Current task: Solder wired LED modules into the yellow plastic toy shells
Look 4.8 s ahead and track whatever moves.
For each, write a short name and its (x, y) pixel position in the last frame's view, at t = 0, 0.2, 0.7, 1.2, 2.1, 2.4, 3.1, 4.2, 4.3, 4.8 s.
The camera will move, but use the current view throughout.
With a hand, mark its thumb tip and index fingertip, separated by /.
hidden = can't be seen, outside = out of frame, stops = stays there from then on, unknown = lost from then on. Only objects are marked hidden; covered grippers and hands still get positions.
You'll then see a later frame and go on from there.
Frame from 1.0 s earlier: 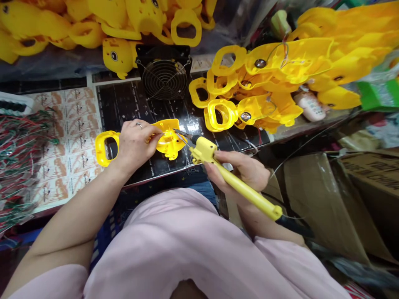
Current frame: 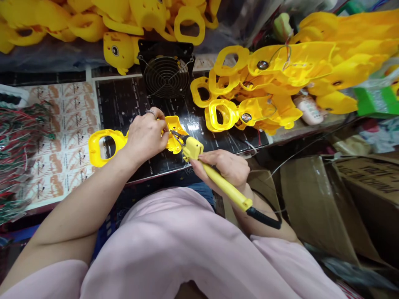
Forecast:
yellow soldering gun: (203, 162) (212, 160) (209, 161) (194, 160) (203, 158) (201, 158) (176, 121) (166, 117) (168, 116) (176, 114)
yellow duck toy shell: (150, 140) (151, 139) (155, 137) (151, 136) (150, 138) (150, 138) (145, 132) (141, 131) (142, 131) (145, 132)
left hand: (164, 132)/(164, 131) (164, 132)/(165, 132) (160, 129)/(161, 130) (158, 132)/(158, 132) (163, 128)/(163, 130) (163, 128)/(163, 130) (156, 125)/(156, 125) (157, 127)/(156, 121) (156, 126)/(155, 124) (157, 124)/(155, 127)
right hand: (192, 159)/(198, 165) (200, 157)/(208, 163) (199, 158)/(208, 166) (185, 159)/(191, 164) (194, 155)/(200, 161) (192, 155)/(200, 161) (161, 133)/(158, 125) (157, 127)/(150, 117) (156, 127)/(152, 117) (158, 126)/(157, 117)

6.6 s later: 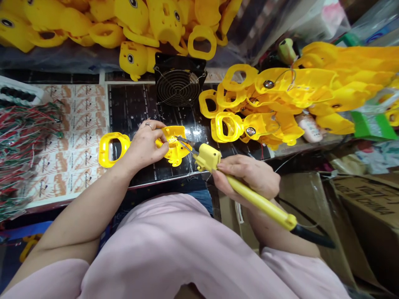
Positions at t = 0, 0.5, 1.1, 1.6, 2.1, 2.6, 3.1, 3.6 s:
yellow soldering gun: (219, 168) (214, 169) (211, 167) (213, 154) (270, 154) (338, 156) (331, 145) (317, 141)
yellow duck toy shell: (158, 145) (157, 145) (158, 145) (159, 145) (213, 132) (277, 130) (265, 128) (258, 123)
stack of wired yellow shells: (267, 105) (267, 105) (267, 105) (267, 105) (267, 105) (259, 101) (269, 106) (259, 105)
right hand: (209, 168)/(214, 173) (209, 169)/(208, 156) (205, 167)/(204, 154) (190, 171)/(187, 157) (230, 163)/(238, 159) (290, 157)/(304, 154) (287, 151)/(297, 146) (282, 147)/(289, 140)

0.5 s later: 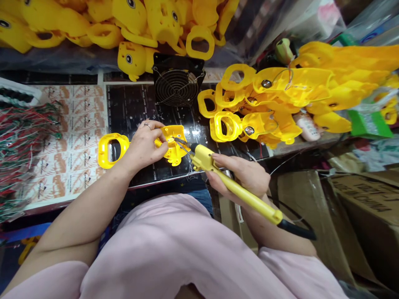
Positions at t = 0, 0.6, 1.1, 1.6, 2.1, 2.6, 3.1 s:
yellow soldering gun: (214, 168) (211, 166) (212, 153) (269, 153) (337, 155) (330, 144) (316, 140)
yellow duck toy shell: (157, 145) (158, 145) (159, 144) (213, 132) (276, 129) (264, 127) (257, 122)
stack of wired yellow shells: (265, 105) (265, 105) (265, 105) (265, 105) (258, 100) (268, 106) (258, 105)
right hand: (209, 168)/(208, 155) (205, 166)/(204, 153) (190, 170)/(186, 156) (229, 162)/(237, 158) (289, 156)/(302, 153) (286, 150)/(296, 145) (281, 146)/(288, 139)

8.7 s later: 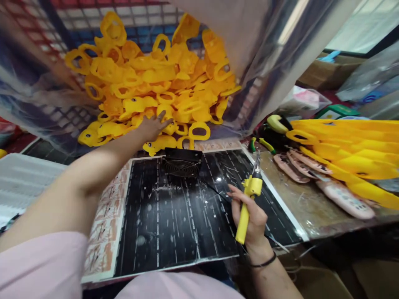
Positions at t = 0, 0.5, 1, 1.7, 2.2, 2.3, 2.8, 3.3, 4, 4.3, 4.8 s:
yellow soldering gun: (251, 194) (252, 195) (251, 182) (262, 197) (243, 165) (248, 170) (200, 241) (208, 226) (224, 225) (223, 223) (188, 220)
yellow duck toy shell: (201, 112) (201, 112) (223, 160) (228, 181) (225, 178) (223, 182) (173, 227) (174, 228) (169, 225) stops
yellow duck toy shell: (142, 105) (143, 138) (144, 180) (155, 186) (145, 150) (144, 152) (144, 157) stops
wired LED module: hidden hidden hidden hidden hidden hidden hidden hidden (80, 178) (47, 172) (145, 208)
right hand: (232, 197)/(229, 195) (231, 199)/(229, 198) (228, 192)/(234, 186) (232, 206)/(245, 197) (237, 177)/(233, 173) (236, 185)/(236, 180) (187, 252)/(185, 253) (191, 260)/(193, 241) (203, 235)/(204, 236) (203, 234)/(204, 233) (165, 236)/(163, 238)

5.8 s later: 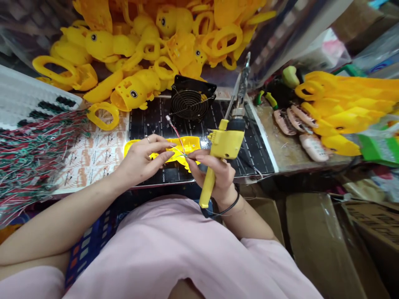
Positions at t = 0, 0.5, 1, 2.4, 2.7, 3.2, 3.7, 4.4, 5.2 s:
yellow soldering gun: (223, 148) (229, 143) (221, 149) (231, 177) (221, 175) (223, 176) (239, 171) (235, 173) (216, 175)
wired LED module: (178, 140) (184, 143) (171, 140) (184, 145) (185, 146) (185, 146) (184, 145) (182, 143) (181, 148)
left hand: (174, 152)/(175, 150) (198, 153)/(188, 154) (182, 125)/(176, 134) (181, 143)/(182, 146) (181, 143)/(182, 146) (182, 143)/(183, 148) (181, 143)/(182, 147) (178, 142)/(178, 143) (175, 147)/(175, 150)
right hand: (188, 162)/(193, 158) (184, 162)/(203, 149) (187, 170)/(202, 168) (226, 176)/(229, 168) (215, 175)/(218, 179) (219, 174)/(221, 181) (232, 169)/(247, 155) (228, 172)/(234, 170) (209, 174)/(215, 180)

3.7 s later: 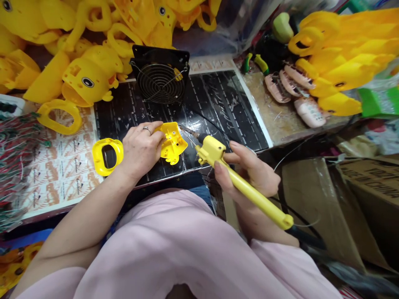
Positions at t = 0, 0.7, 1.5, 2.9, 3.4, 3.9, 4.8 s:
yellow soldering gun: (222, 163) (218, 164) (198, 169) (249, 134) (287, 117) (266, 119) (173, 153)
yellow duck toy shell: (153, 145) (155, 146) (149, 148) (195, 129) (227, 115) stops
yellow duck toy shell: (97, 71) (97, 71) (97, 71) (97, 71) (100, 70) (101, 95) (139, 153)
wired LED module: (166, 137) (163, 135) (164, 140) (202, 131) (226, 123) stops
left hand: (161, 136)/(163, 141) (156, 135)/(157, 136) (154, 141)/(157, 144) (103, 113)/(105, 104) (102, 92)/(65, 60) (129, 154)/(139, 138) outside
right hand: (215, 160)/(227, 142) (211, 163)/(217, 161) (190, 170)/(198, 175) (214, 152)/(225, 144) (237, 131)/(261, 120) (221, 134)/(242, 125) (161, 172)/(158, 166)

